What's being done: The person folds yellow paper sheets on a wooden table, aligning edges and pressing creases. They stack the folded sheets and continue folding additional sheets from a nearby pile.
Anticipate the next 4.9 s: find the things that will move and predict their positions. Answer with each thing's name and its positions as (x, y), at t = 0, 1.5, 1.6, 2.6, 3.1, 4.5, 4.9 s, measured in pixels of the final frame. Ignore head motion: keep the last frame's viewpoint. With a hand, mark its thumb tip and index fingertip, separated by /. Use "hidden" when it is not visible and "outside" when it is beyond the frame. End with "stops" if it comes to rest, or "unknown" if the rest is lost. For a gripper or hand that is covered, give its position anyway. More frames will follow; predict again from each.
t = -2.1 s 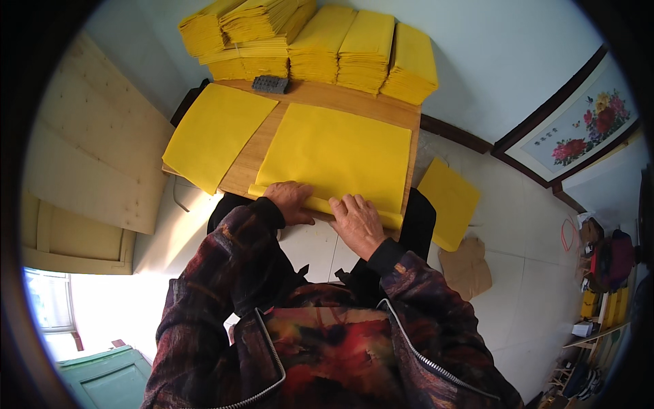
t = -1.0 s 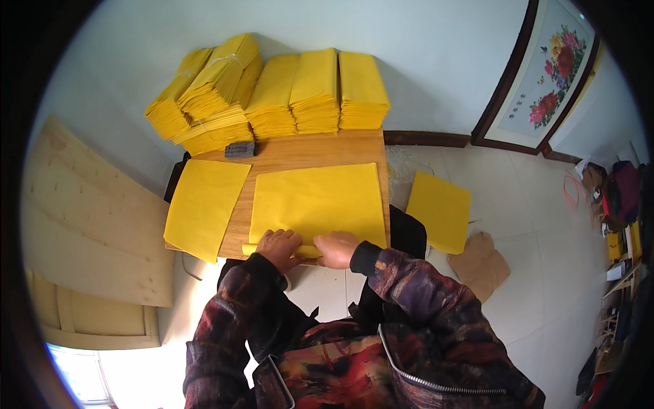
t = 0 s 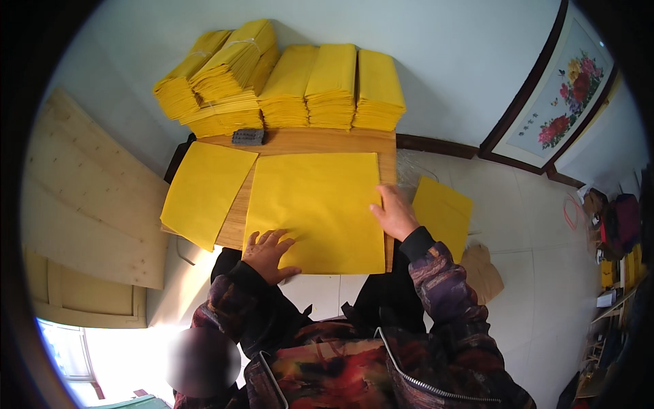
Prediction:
left hand: (296, 271)/(291, 239) (263, 183)/(255, 173) (262, 183)/(255, 173) (256, 184)/(253, 173) (257, 183)/(255, 174) (304, 278)/(308, 259) (300, 272)/(303, 257)
right hand: (371, 206)/(378, 190) (378, 194)/(379, 176) (375, 196)/(375, 179) (341, 197)/(343, 180) (364, 190)/(368, 176) (344, 282)/(337, 265) (340, 274)/(334, 262)

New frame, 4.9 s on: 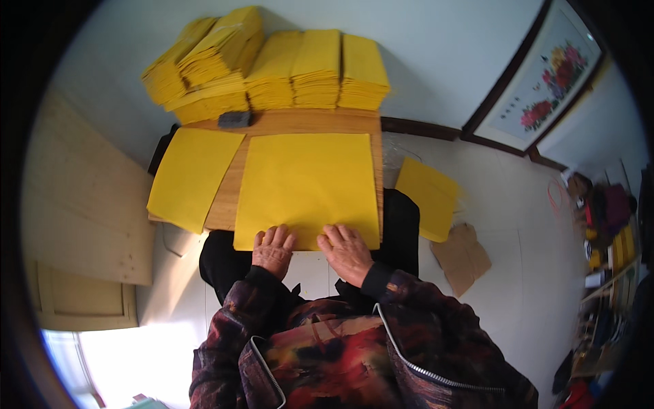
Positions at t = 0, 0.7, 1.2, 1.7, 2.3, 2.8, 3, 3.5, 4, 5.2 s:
left hand: (290, 251)/(293, 235) (284, 243)/(289, 235) (282, 233)/(287, 225) (301, 246)/(292, 222) (296, 241)/(288, 222) (292, 233)/(284, 216) (298, 240)/(293, 223) (301, 238)/(293, 221) (298, 240)/(288, 224) (286, 243)/(282, 224)
right hand: (331, 249)/(324, 238) (328, 246)/(327, 241) (328, 227)/(328, 226) (324, 225)/(325, 227) (311, 232)/(314, 221) (301, 231)/(308, 223) (306, 240)/(310, 225) (313, 234)/(316, 221) (315, 237)/(316, 222) (313, 236)/(311, 221)

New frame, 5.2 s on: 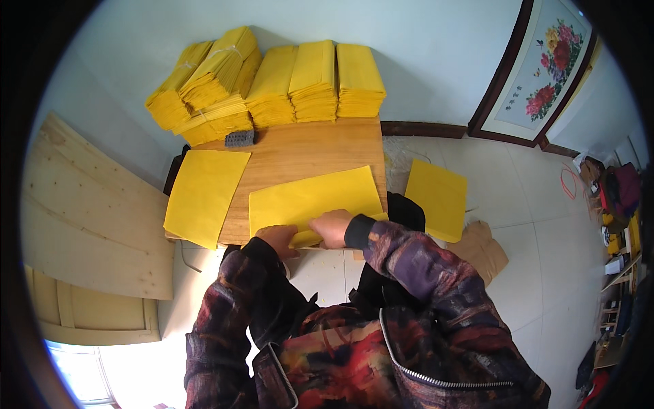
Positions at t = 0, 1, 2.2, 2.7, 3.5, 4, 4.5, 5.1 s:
bunch of yellow paper sheets: (315, 207) (310, 216) (308, 224) (310, 230) (305, 244) (305, 248) (283, 230) (264, 244)
left hand: (298, 254)/(293, 236) (303, 246)/(296, 230) (293, 251)/(290, 236) (294, 247)/(293, 231) (289, 265)/(288, 247) (285, 273)/(286, 256) (295, 262)/(293, 249) (286, 264)/(289, 236)
right hand: (323, 246)/(320, 231) (327, 241)/(326, 226) (331, 236)/(327, 221) (334, 237)/(328, 221) (329, 249)/(322, 226) (329, 259)/(321, 239) (308, 264)/(305, 247) (298, 285)/(294, 273)

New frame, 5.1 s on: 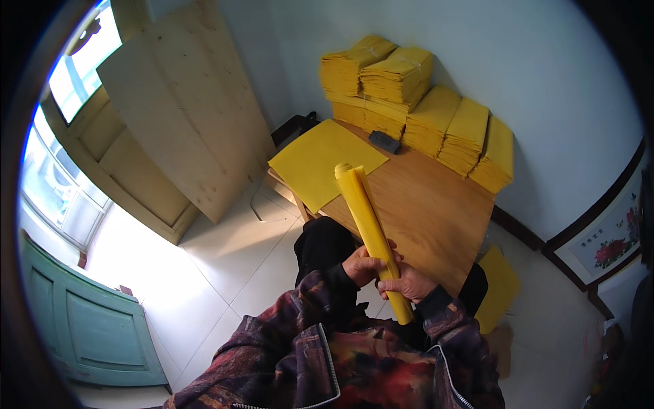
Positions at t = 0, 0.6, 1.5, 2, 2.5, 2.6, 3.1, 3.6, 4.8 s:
bunch of yellow paper sheets: (372, 237) (357, 212) (387, 206) (441, 209) (436, 190) (432, 188) (400, 218) (393, 225) (397, 241)
left hand: (382, 263)/(394, 244) (384, 223)/(383, 226) (416, 215)/(413, 208) (456, 239)/(453, 235) (451, 232)/(447, 227) (447, 230)/(442, 225) (394, 218)/(416, 214) (396, 225)/(404, 222) (395, 243)/(406, 235)
right hand: (378, 286)/(377, 274) (378, 276)/(391, 261) (381, 272)/(386, 256) (410, 243)/(424, 224) (407, 250)/(419, 230) (404, 260)/(411, 246) (400, 283)/(395, 279) (399, 270)/(399, 264) (412, 267)/(408, 267)

